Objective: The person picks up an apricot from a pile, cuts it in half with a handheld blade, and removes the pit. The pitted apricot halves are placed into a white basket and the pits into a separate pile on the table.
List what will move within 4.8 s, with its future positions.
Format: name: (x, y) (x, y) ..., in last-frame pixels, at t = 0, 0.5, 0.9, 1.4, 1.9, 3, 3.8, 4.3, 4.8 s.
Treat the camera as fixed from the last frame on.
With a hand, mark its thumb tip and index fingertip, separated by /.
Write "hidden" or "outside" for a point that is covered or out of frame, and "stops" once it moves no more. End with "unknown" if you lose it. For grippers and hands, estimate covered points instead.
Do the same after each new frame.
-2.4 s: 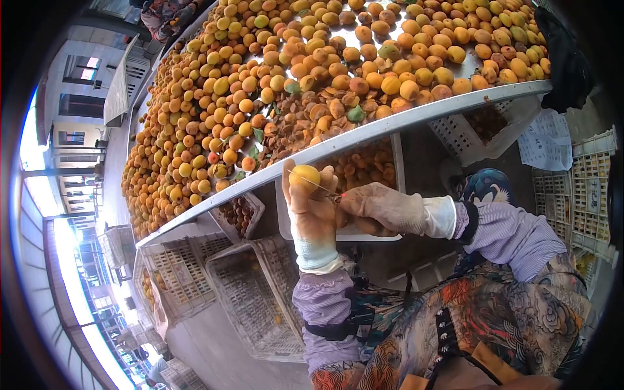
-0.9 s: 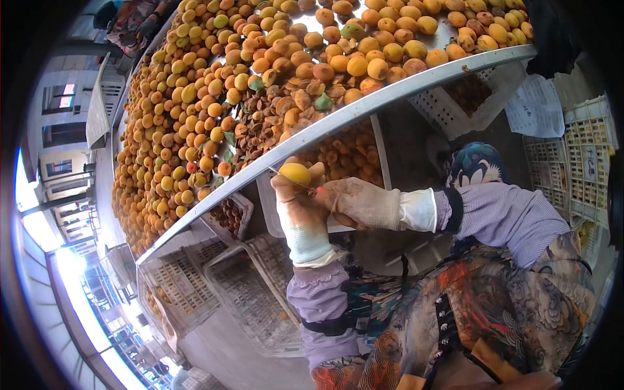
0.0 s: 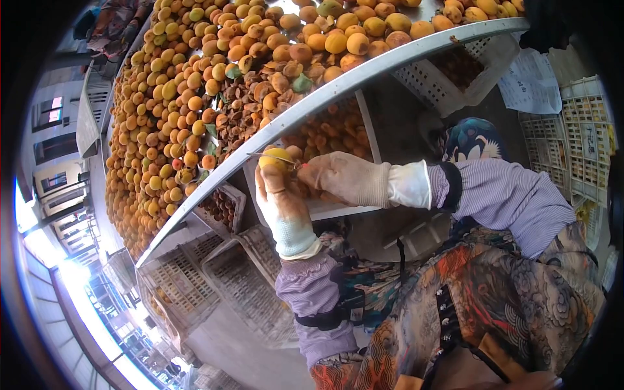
curved knife with red handle: (294, 165) (298, 166) (298, 170) (300, 124) (286, 118) (274, 128) (281, 118) (288, 111) (291, 113)
yellow apricot: (276, 162) (280, 161) (278, 165) (256, 169) (295, 158) hidden (287, 186) (300, 155) (293, 162)
left hand: (262, 169)/(272, 149) (260, 167)/(279, 151) (258, 172)/(275, 153) (245, 181)/(249, 154) (311, 166)/(274, 144) (274, 162)/(294, 154) (265, 175)/(292, 172) (291, 172)/(263, 158) (312, 170)/(275, 152)
right hand: (300, 178)/(313, 194) (301, 178)/(310, 191) (296, 174)/(316, 196) (301, 157)/(305, 158) (281, 134)/(288, 141) (277, 140)/(285, 144) (280, 137)/(286, 151) (286, 139)/(278, 138) (284, 127)/(282, 136)

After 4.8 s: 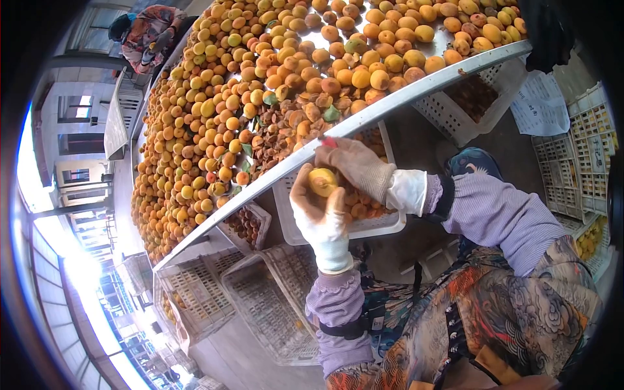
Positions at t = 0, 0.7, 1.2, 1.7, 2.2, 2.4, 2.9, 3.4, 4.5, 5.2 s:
curved knife with red handle: (323, 139) (347, 100) (338, 112) (359, 87) (331, 119) (346, 106) (321, 132) (326, 134) (349, 112) (330, 133)
yellow apricot: (323, 181) (354, 184) (354, 186) (355, 187) (374, 195) (364, 198) (370, 200) (372, 205) (374, 200) (376, 205)
left hand: (339, 189)/(307, 171) (366, 189)/(348, 165) (369, 184)/(350, 164) (371, 190)/(349, 167) (388, 199)/(378, 173) (336, 188)/(368, 180) (341, 175)/(363, 177) (363, 188)/(372, 183) (352, 178)/(367, 189) (354, 186)/(373, 194)
right hand: (316, 151)/(314, 158) (329, 120)/(331, 139) (311, 134)/(306, 138) (340, 96)/(351, 125) (317, 149)/(351, 170) (327, 124)/(347, 154) (313, 155)/(318, 162) (314, 162)/(315, 168) (328, 127)/(336, 145) (318, 162)/(328, 172)

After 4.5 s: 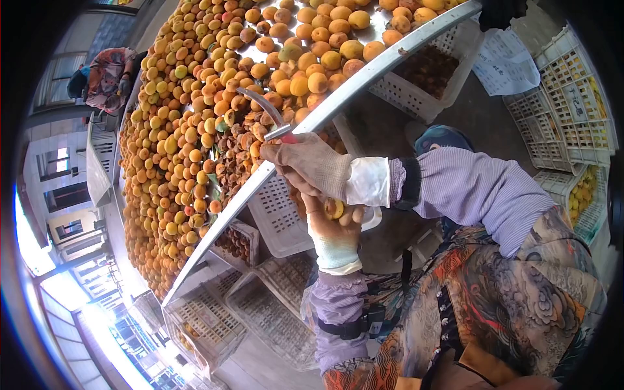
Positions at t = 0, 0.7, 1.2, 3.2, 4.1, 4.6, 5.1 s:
curved knife with red handle: (283, 131) (269, 156) (282, 238) (272, 157) (264, 137) (259, 100) (313, 49)
yellow apricot: (333, 208) (335, 213) hidden hidden (256, 156) (304, 200) hidden
left hand: (307, 191)/(324, 199) (310, 198)/(330, 203) (323, 213)/(335, 198) (312, 191)/(300, 183) (242, 141)/(246, 132) (289, 187)/(295, 184) (308, 119)/(294, 110)
right hand: (265, 152)/(278, 166) (264, 188)/(276, 194) (283, 248)/(287, 244) (261, 196)/(271, 196) (265, 154)/(255, 135) (262, 122)/(263, 109) (303, 63)/(289, 71)

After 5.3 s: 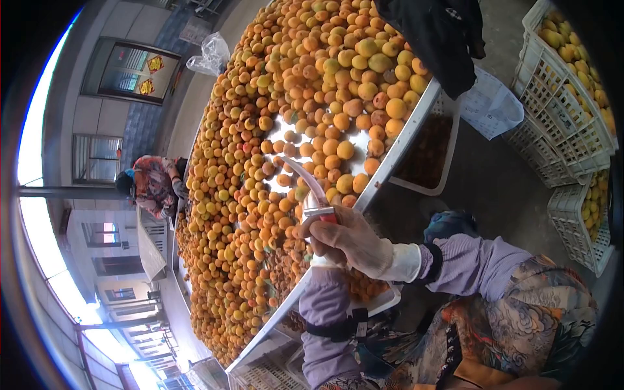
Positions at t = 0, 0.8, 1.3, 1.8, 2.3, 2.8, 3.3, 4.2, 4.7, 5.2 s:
curved knife with red handle: (322, 210) (317, 200) (304, 286) (308, 300) (294, 273) (296, 275) (290, 278) (301, 287) (296, 263) (301, 284)
orange apricot: (345, 149) (317, 236) (298, 291) (301, 302) (339, 295) (347, 297) (309, 302) (344, 298) (333, 299) (345, 298)
left hand: (321, 201)/(315, 192) (316, 190)/(298, 177) (294, 301)/(287, 280) (294, 313)/(294, 295) (324, 307)/(337, 282) (329, 304)/(348, 285) (305, 313)/(305, 292) (329, 306)/(345, 284) (327, 313)/(327, 288) (330, 305)/(342, 284)
right hand: (315, 226)/(305, 235) (317, 213)/(307, 224) (305, 292)/(310, 295) (310, 309)/(319, 306) (287, 285)/(295, 288) (289, 284)/(301, 293) (292, 286)/(306, 296) (288, 305)/(292, 302) (293, 271)/(303, 285) (294, 303)/(297, 303)

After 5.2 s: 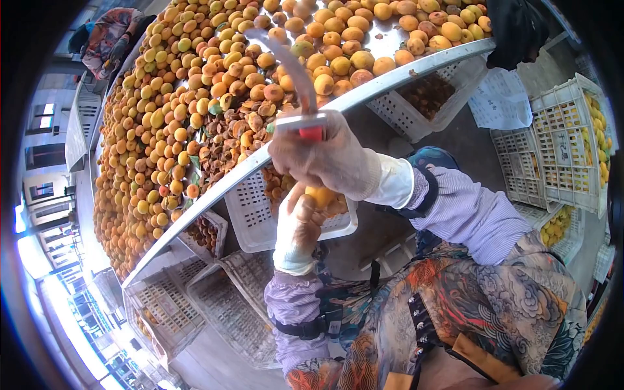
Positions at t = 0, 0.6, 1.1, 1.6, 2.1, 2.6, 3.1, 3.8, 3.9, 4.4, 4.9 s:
curved knife with red handle: (308, 121) (298, 93) (267, 192) (270, 192) (270, 192) (269, 193) (270, 200) (271, 206) (270, 204) stops
orange apricot: (321, 196) (290, 194) (235, 195) (237, 194) (236, 202) (234, 209) (243, 207) (236, 216) (233, 215) (242, 203) (244, 201)
left hand: (305, 197)/(320, 175) (284, 208)/(285, 174) (225, 215)/(226, 177) (235, 210)/(224, 178) (215, 218)/(232, 180) (205, 224)/(233, 185) (208, 218)/(244, 190) (212, 227)/(236, 189) (226, 223)/(234, 188) (231, 209)/(247, 182) (236, 207)/(248, 181)
right hand: (279, 153)/(274, 163) (281, 107)/(291, 143) (274, 201)/(276, 209) (274, 207)/(284, 210) (276, 205)/(283, 209) (273, 211)/(284, 211) (273, 216)/(280, 216) (273, 217)/(282, 225) (272, 217)/(281, 225) (273, 213)/(273, 220) (271, 211)/(274, 223)

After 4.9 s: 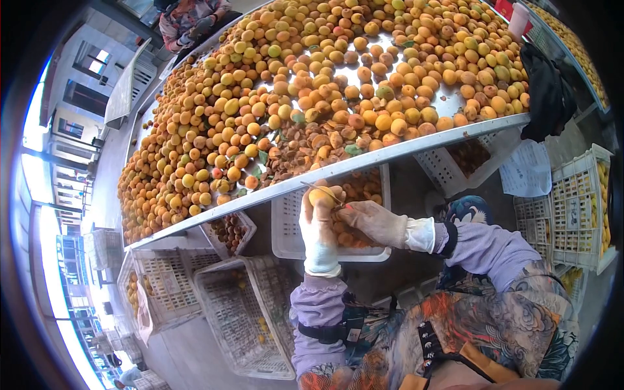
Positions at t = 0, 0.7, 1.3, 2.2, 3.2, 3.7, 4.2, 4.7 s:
curved knife with red handle: (341, 205) (341, 206) (340, 205) (336, 209) (328, 213) (351, 167) (343, 172) (331, 174)
orange apricot: (322, 198) (328, 196) (330, 195) (326, 200) (316, 204) (329, 201) (344, 202) (339, 207)
left hand: (318, 199)/(326, 184) (317, 195)/(337, 186) (320, 193)/(334, 188) (310, 195)/(337, 194) (294, 203)/(325, 196) (315, 204)/(325, 191) (356, 202)/(340, 186) (323, 199)/(334, 191)
right hand: (342, 213)/(337, 226) (341, 213)/(335, 224) (337, 218)/(339, 226) (340, 214)/(346, 235) (335, 216)/(343, 241) (347, 182)/(346, 190) (337, 180)/(334, 190) (330, 184)/(336, 188)

